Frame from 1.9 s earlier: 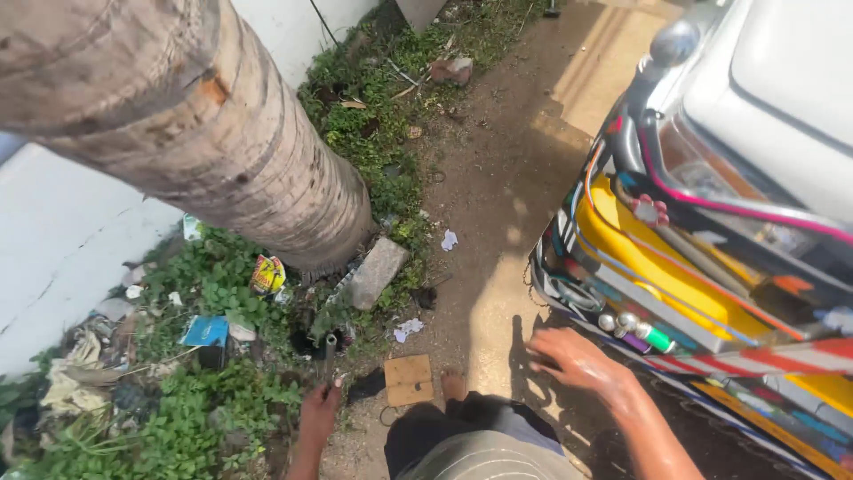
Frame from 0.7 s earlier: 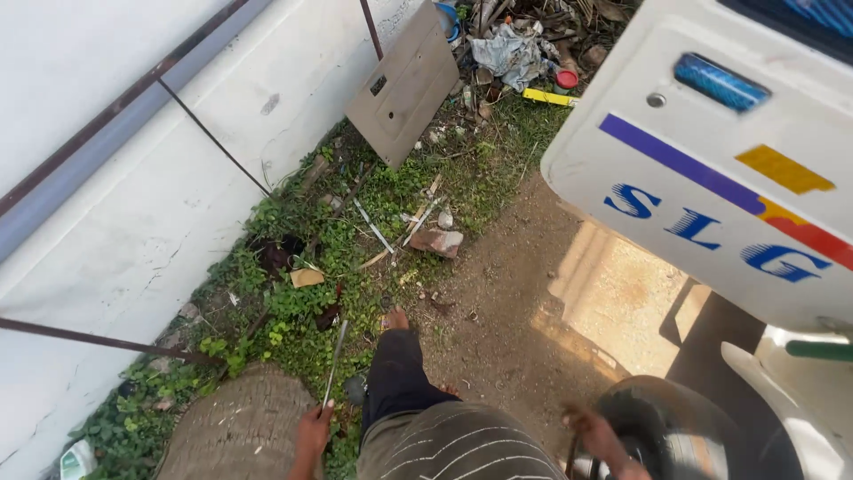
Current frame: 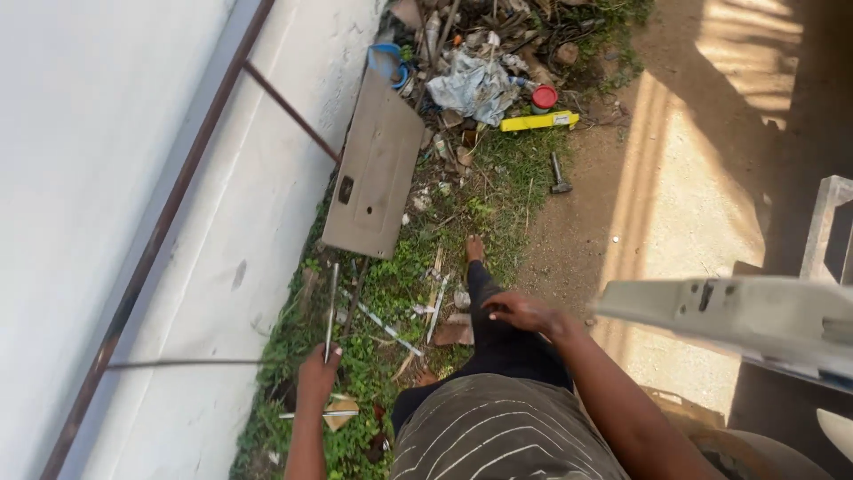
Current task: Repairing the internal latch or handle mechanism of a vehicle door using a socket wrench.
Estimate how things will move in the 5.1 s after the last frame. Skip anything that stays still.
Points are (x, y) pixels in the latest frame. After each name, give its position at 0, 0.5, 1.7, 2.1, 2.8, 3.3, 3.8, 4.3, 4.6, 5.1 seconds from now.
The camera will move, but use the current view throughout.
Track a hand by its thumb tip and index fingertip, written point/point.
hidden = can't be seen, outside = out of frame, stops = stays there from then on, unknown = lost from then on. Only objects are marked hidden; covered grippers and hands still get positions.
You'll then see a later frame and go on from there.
T-handle socket wrench: (329, 333) (409, 165) outside outside outside outside outside outside outside outside
left hand: (341, 352)/(336, 353) (405, 188)/(406, 189) outside outside outside outside outside outside outside outside
right hand: (495, 318)/(487, 307) (547, 151)/(544, 149) outside outside outside outside outside outside outside outside

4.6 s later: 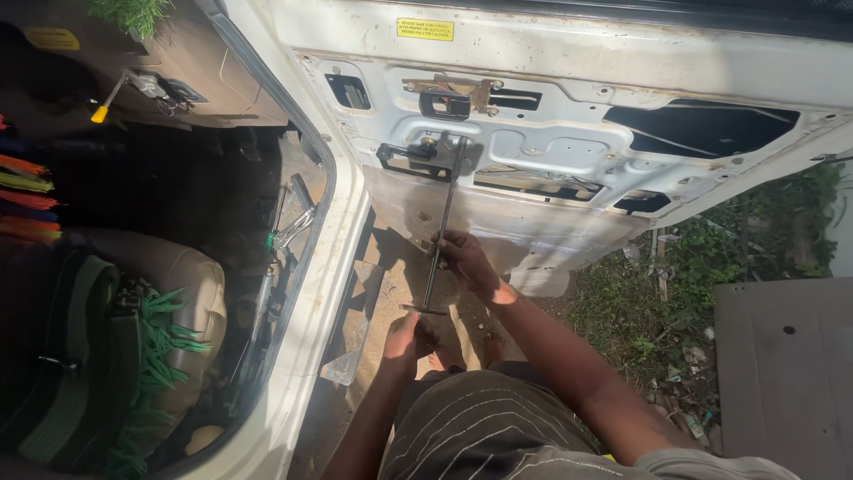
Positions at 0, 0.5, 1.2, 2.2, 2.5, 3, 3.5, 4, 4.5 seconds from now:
T-handle socket wrench: (444, 224) (453, 224) (434, 222) (440, 234) (437, 241) (438, 244) (455, 260) (468, 265) (450, 250)
left hand: (414, 309)/(424, 327) (389, 325)/(374, 318) (451, 180)/(455, 192) (453, 149)/(459, 155) (453, 149)/(461, 160) (458, 148)/(463, 156) (453, 145)/(460, 152) (434, 151)/(445, 158) (409, 294)/(414, 285)
right hand: (442, 240)/(433, 238) (451, 234)/(440, 236) (434, 239)/(422, 237) (440, 241)/(421, 236) (430, 251)/(423, 251) (432, 261)/(430, 260) (452, 287)/(458, 290) (466, 291)/(469, 295) (446, 269)/(441, 269)

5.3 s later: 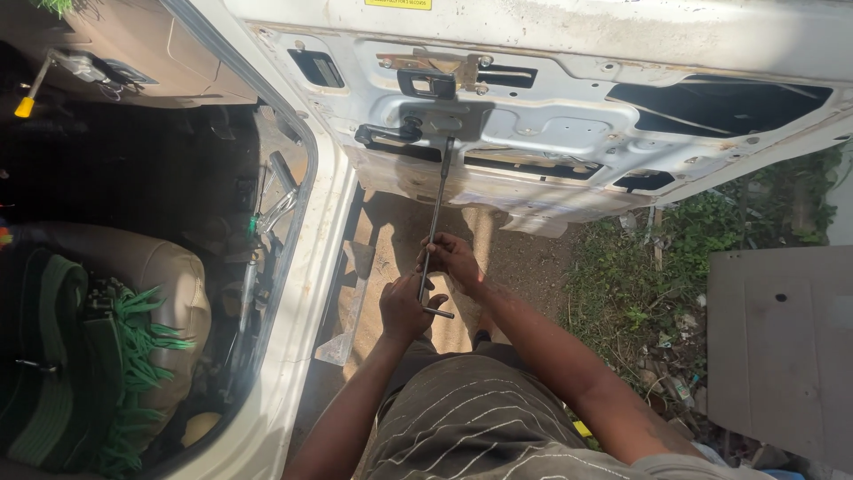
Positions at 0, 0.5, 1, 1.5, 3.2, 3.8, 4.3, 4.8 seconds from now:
T-handle socket wrench: (435, 224) (422, 225) (426, 225) (418, 224) (466, 332) (434, 240) (437, 221) (439, 218)
left hand: (450, 297)/(428, 288) (376, 278)/(408, 278) (418, 326)/(388, 312) (399, 298)/(390, 307) (289, 211)/(284, 212) (404, 317)/(392, 286) (424, 294)/(422, 279) (426, 289)/(428, 277)
right hand: (432, 246)/(425, 246) (414, 258)/(402, 251) (415, 252)/(411, 253) (405, 251)/(403, 252) (464, 366)/(465, 367) (435, 264)/(429, 271) (439, 238)/(434, 246) (445, 235)/(435, 240)

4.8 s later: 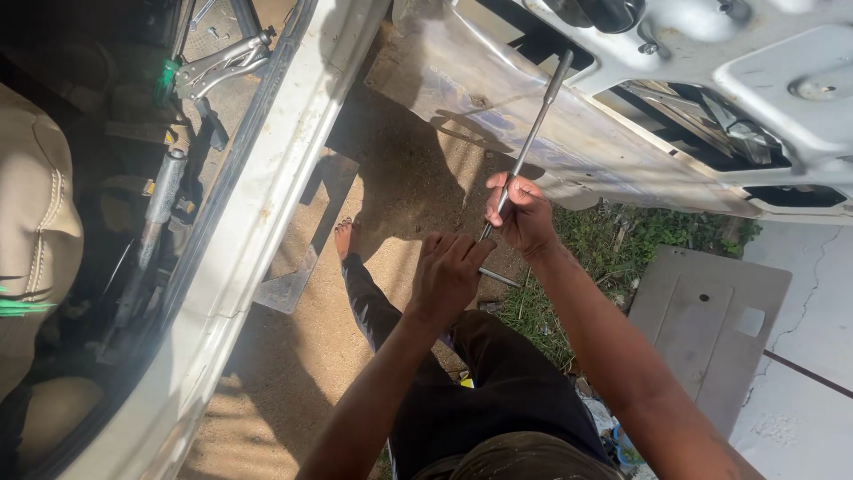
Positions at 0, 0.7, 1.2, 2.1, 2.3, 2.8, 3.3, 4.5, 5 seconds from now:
left hand: (477, 259)/(490, 244) (483, 245)/(483, 227) (466, 232)/(470, 224) (468, 231)/(466, 232) (474, 231)/(473, 231) (483, 248)/(477, 237) (463, 244)/(482, 251) (456, 270)/(464, 288) (468, 273)/(470, 272)
right hand: (515, 182)/(492, 184) (510, 176)/(485, 179) (505, 205)/(479, 197) (485, 214)/(463, 218) (489, 204)/(479, 226) (491, 209)/(473, 196) (507, 196)/(498, 187) (510, 194)/(502, 190) (504, 183)/(500, 184)

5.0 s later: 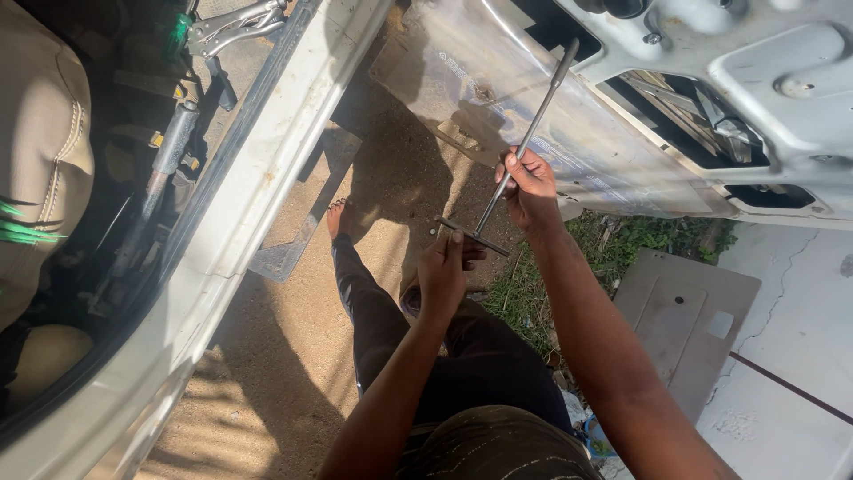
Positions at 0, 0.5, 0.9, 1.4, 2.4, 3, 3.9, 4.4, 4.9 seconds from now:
T-handle socket wrench: (526, 139) (526, 138) (529, 141) (515, 158) (523, 170) (515, 167) (502, 225) (461, 243) (434, 281)
small metal bolt: hidden hidden hidden hidden hidden hidden (521, 96) (390, 82) hidden
left hand: (468, 237)/(469, 238) (424, 248)/(434, 264) (404, 229)/(412, 237) (585, 62)/(570, 54) (575, 58)/(559, 63) (543, 35)/(531, 44) (517, 98)/(517, 84) (391, 92)/(391, 75) outside
right hand: (509, 153)/(505, 154) (510, 158)/(505, 147) (516, 156)/(505, 158) (527, 159)/(512, 154) (524, 174)/(513, 177) (528, 159)/(505, 151) (502, 242)/(486, 239) (461, 256)/(446, 252) (433, 284)/(420, 283)

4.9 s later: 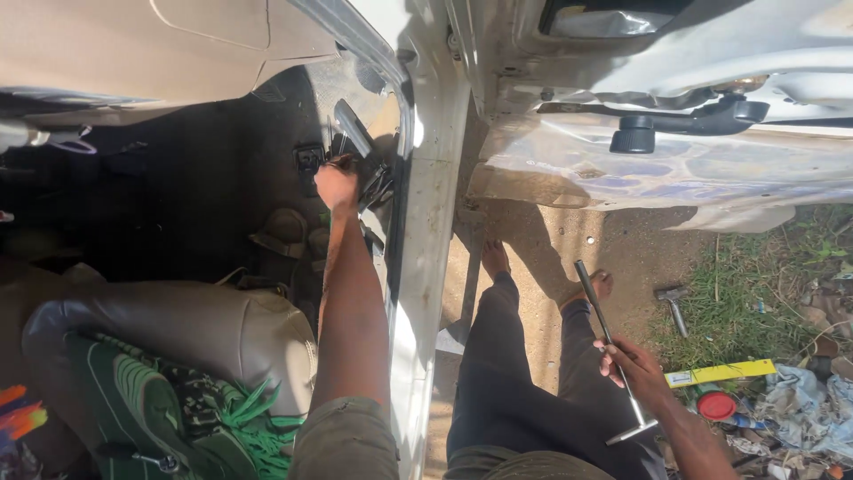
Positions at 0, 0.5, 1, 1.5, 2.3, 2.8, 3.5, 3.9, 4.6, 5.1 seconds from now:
T-handle socket wrench: (609, 341) (635, 347) (817, 366) outside outside outside outside outside outside outside
left hand: (350, 160)/(344, 155) (340, 165)/(338, 153) outside outside outside outside outside outside outside outside
right hand: (609, 347)/(594, 345) (639, 352)/(622, 347) (819, 372)/(789, 342) outside outside outside outside outside outside outside

